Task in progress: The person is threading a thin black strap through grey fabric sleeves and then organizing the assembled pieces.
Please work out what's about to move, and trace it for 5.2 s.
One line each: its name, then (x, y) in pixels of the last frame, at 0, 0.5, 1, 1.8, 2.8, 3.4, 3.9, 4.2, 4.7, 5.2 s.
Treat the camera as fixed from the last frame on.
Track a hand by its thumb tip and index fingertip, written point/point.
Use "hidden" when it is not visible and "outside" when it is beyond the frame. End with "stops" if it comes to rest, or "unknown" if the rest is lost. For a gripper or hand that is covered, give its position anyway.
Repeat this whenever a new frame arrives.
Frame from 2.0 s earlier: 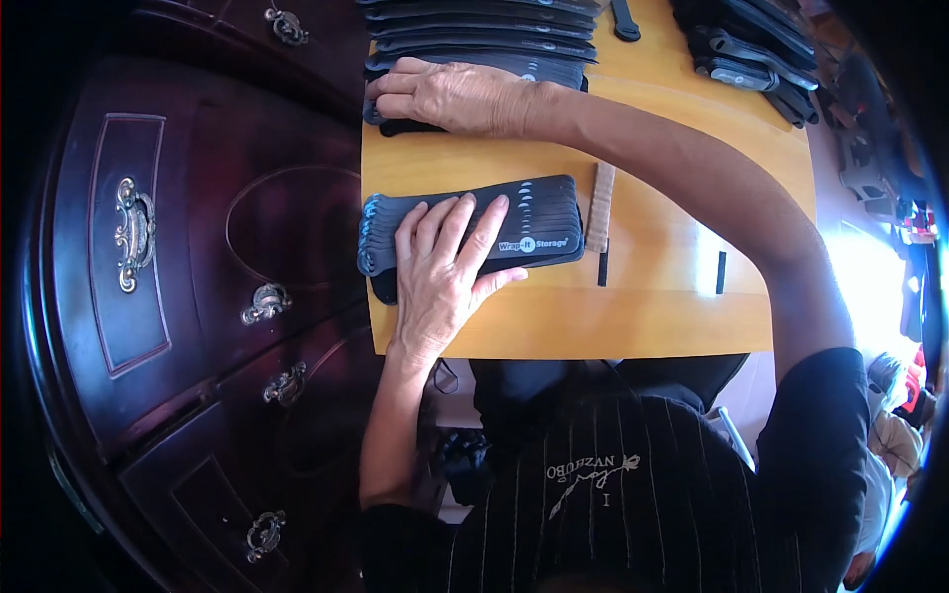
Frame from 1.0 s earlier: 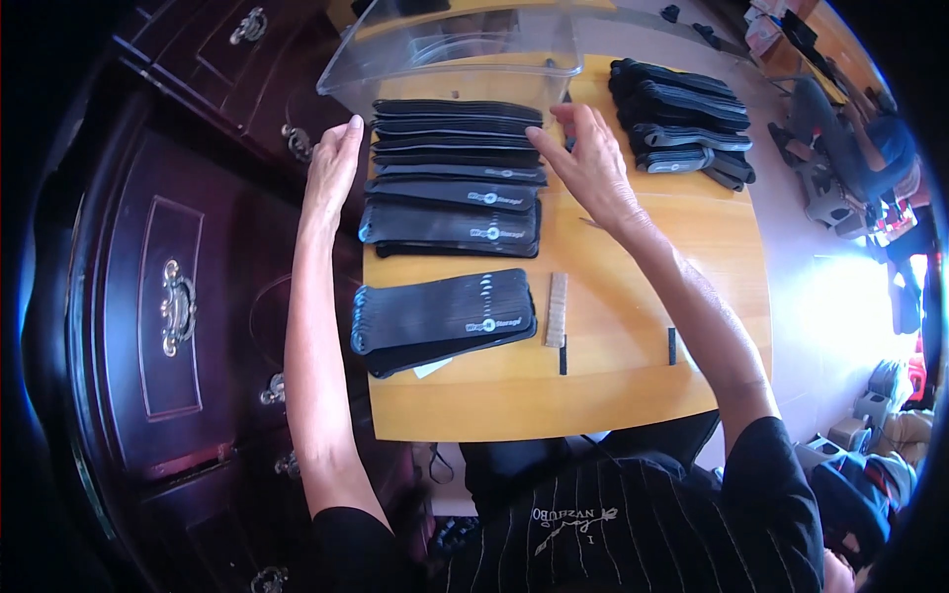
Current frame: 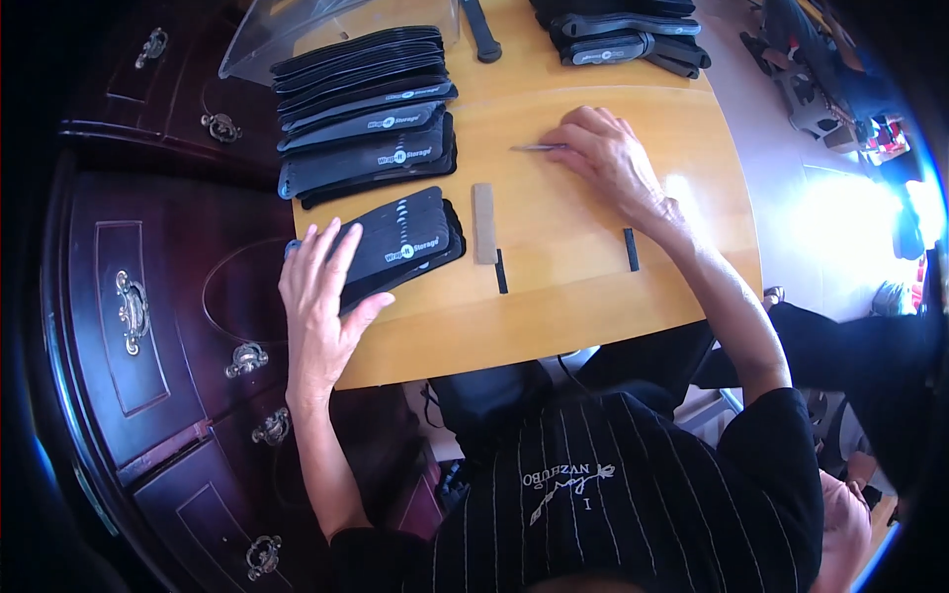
thin black strap: (430, 403) (430, 403) (430, 403) (440, 400) (432, 426) (441, 477) (506, 406) (514, 331) (567, 354) (686, 245)
clear-handled screwdriver: (555, 148) (650, 121) stops
flat ridged wooden stick: (483, 222) (483, 222) (577, 182) (585, 176) stops
left hand: (384, 292)/(350, 227) (386, 282)/(371, 220) (313, 368)/(292, 352) (433, 394)/(423, 384) (429, 428)/(428, 430) (375, 537)/(369, 540) (331, 472)/(355, 351) (537, 352)/(536, 321) (590, 322)/(587, 332) (605, 209)/(614, 212)
right hand: (554, 154)/(555, 137) (545, 186)/(536, 161) (568, 180)/(566, 164) (649, 257)/(636, 240) (560, 318)/(536, 309) (492, 456)/(476, 443) (570, 393)/(551, 395) (589, 324)/(582, 340) (604, 316)/(592, 294) (802, 254)/(783, 235)

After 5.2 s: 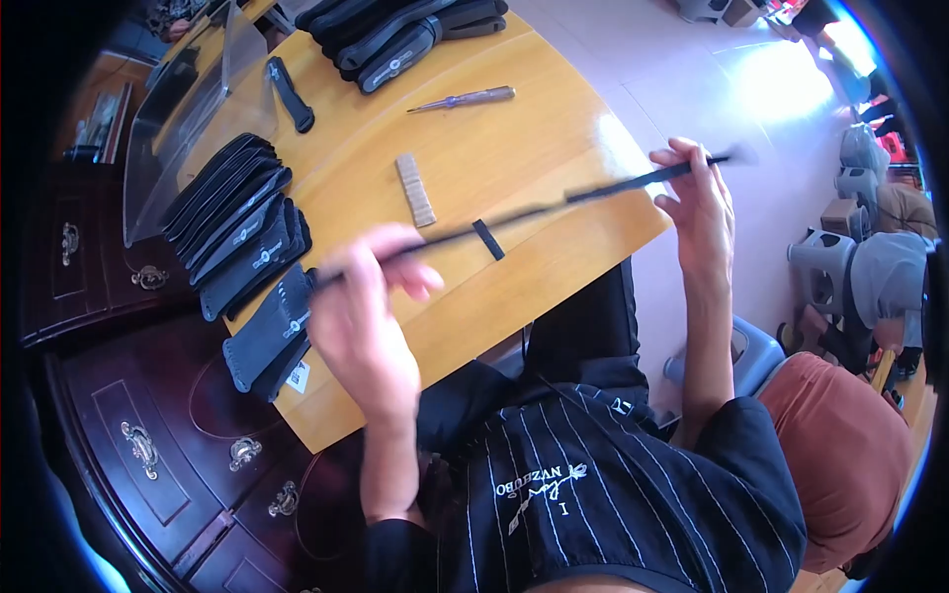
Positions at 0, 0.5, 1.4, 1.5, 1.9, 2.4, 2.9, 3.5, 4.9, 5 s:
small stack of grey fabric sleeves: (271, 335) (271, 335) (271, 335) (271, 335) (271, 335) (274, 331) (261, 339) (272, 345) (273, 397) (274, 393)
thin black strap: (534, 209) (527, 172) (493, 163) stops
left hand: (362, 250)/(401, 234) (415, 134)/(400, 120) (326, 252)/(257, 221) (271, 305)/(225, 285) (235, 368)/(234, 364) (271, 373)/(251, 364) (274, 361)/(249, 354) (262, 378)/(251, 361) (265, 404)/(258, 371) (261, 403)/(259, 370)
right hand: (701, 146)/(672, 136) (656, 209)/(657, 201) (600, 194)/(611, 124) (497, 250)/(478, 189) (344, 298)/(337, 255) (291, 350)/(242, 324) (270, 352)/(229, 332) (304, 351)/(252, 339) (272, 376)/(266, 343) (271, 376)/(266, 344)

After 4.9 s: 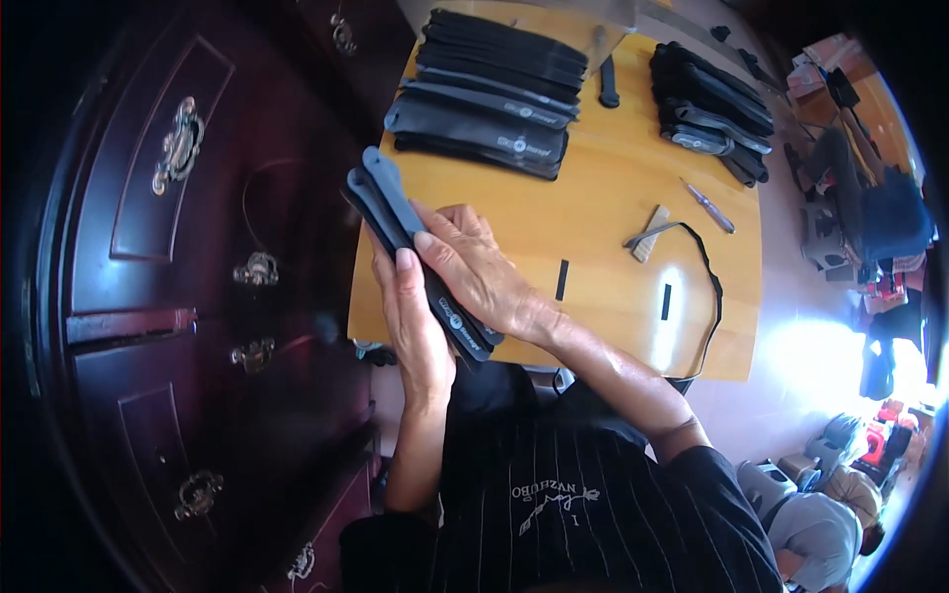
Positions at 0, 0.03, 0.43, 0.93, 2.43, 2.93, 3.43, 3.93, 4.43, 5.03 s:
small stack of grey fabric sleeves: (420, 255) (420, 253) (413, 253) (421, 232) (413, 221) (401, 240) (401, 240) (407, 252) (413, 273) (399, 269)
large stack of grey fabric sleeves: (486, 95) (486, 95) (486, 95) (486, 95) (475, 130) (472, 135) (464, 138) (477, 127) (475, 132) (457, 133)
left hand: (404, 253)/(391, 217) (397, 248)/(389, 216) (421, 228)/(381, 213) (420, 220)/(378, 212) (408, 212)/(358, 208) (429, 219)/(368, 206) (438, 181)/(424, 183) (407, 209)/(367, 176) (416, 236)/(373, 208) (414, 189)/(389, 174)
right hand: (429, 237)/(424, 203) (424, 235)/(419, 204) (438, 240)/(432, 245) (548, 110)/(559, 93) (500, 112)/(521, 80) (507, 103)/(525, 81) (472, 145)/(497, 68) (424, 210)/(393, 143) (419, 188)/(385, 148) (461, 105)/(477, 55)

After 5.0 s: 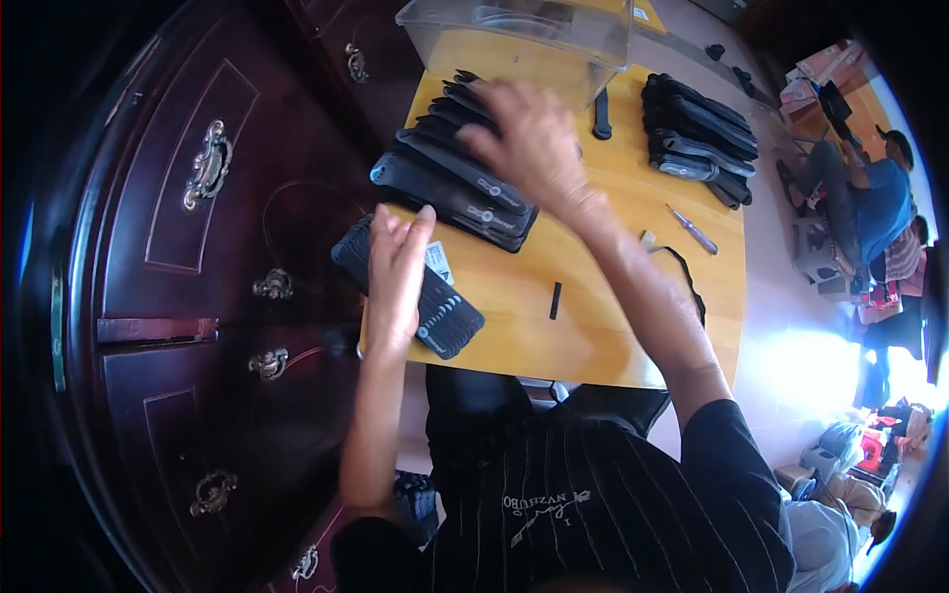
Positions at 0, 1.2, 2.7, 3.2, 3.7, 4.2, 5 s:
large stack of grey fabric sleeves: (467, 163) (496, 142) (517, 176) (516, 178) (525, 182) (542, 184) (515, 171)
left hand: (428, 213)/(404, 198) (449, 165)/(395, 155) (529, 169)/(489, 137) (532, 166)/(497, 145) (532, 178)/(505, 153) (480, 171)/(463, 160) (499, 150)/(467, 130)
right hand: (471, 137)/(487, 90) (498, 154)/(508, 84) (534, 176)/(564, 123) (534, 172)/(553, 122) (544, 175)/(562, 120) (597, 166)/(584, 135) (558, 181)/(575, 117)

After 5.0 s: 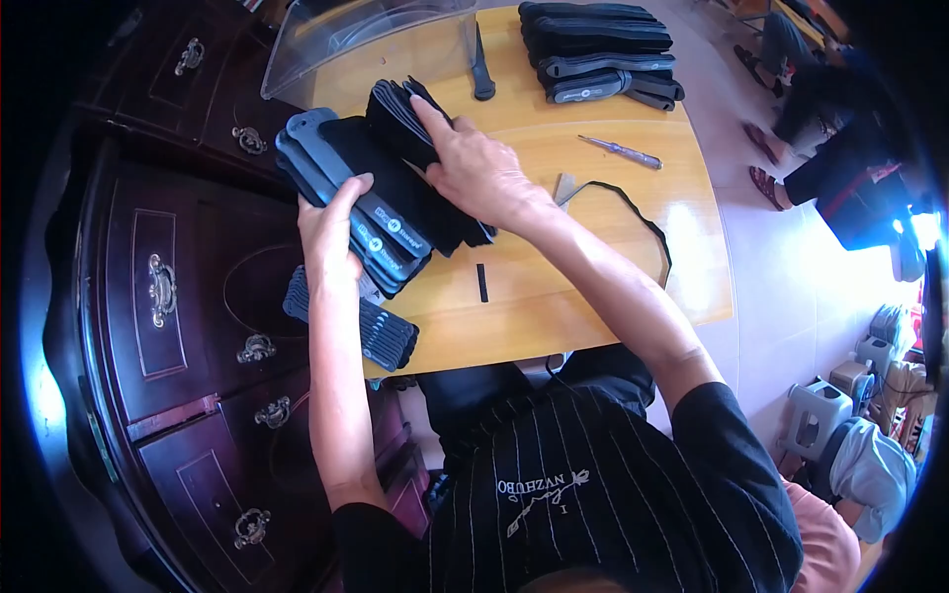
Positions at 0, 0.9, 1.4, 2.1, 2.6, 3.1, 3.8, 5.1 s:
large stack of grey fabric sleeves: (393, 181) (405, 179) (416, 168) (439, 146) (417, 177) (412, 174) (411, 163) (412, 180)
left hand: (365, 172)/(342, 164) (386, 152)/(378, 147) (377, 165)/(367, 156) (378, 171)/(350, 156) (380, 180)/(353, 178) (406, 161)/(360, 143) (382, 152)/(356, 140) (406, 166)/(347, 159)
right hand: (438, 170)/(430, 101) (408, 173)/(433, 113) (446, 169)/(439, 104) (440, 146)/(456, 85) (425, 189)/(445, 106) (422, 151)/(465, 101) (450, 134)/(471, 109) (447, 174)/(468, 148)

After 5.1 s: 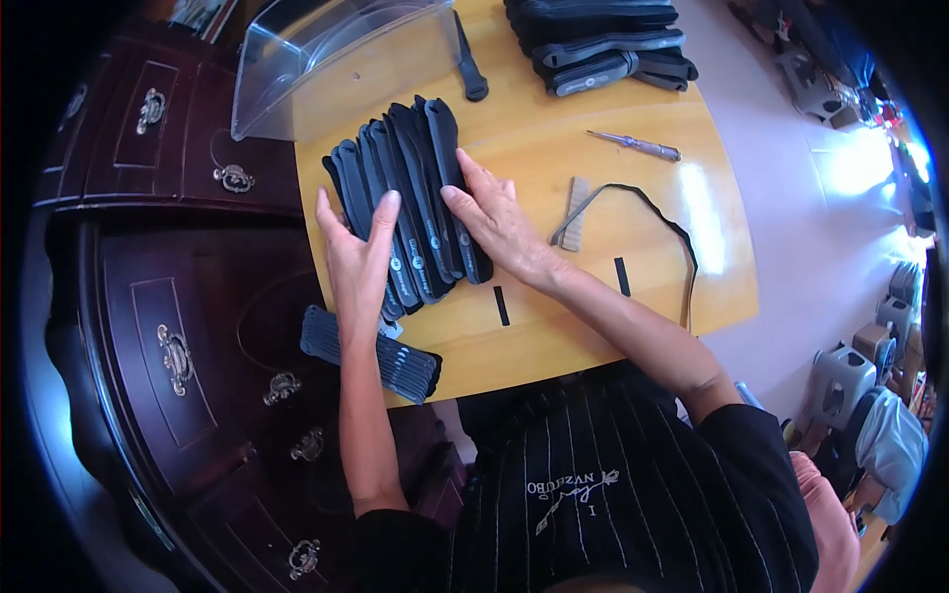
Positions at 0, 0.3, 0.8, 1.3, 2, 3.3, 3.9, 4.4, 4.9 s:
small stack of grey fabric sleeves: (371, 354) (371, 354) (371, 354) (371, 354) (380, 319) (395, 240) (393, 243) (404, 229) (391, 232)
large stack of grey fabric sleeves: (408, 205) (421, 208) (441, 198) (457, 191) (452, 192) (446, 190) (445, 186) (462, 181) (451, 183)
left hand: (398, 194)/(334, 189) (375, 189)/(356, 180) (337, 222)/(387, 198) (381, 293)/(336, 281) (375, 317)/(335, 327) (420, 217)/(349, 206) (398, 227)/(336, 220) (434, 178)/(347, 201) (404, 204)/(352, 198)
right hand: (445, 195)/(464, 156) (435, 202)/(474, 157) (406, 242)/(464, 118) (439, 225)/(458, 105) (441, 221)/(452, 106) (443, 226)/(467, 110) (446, 227)/(462, 110) (436, 199)/(458, 120) (445, 192)/(464, 118)

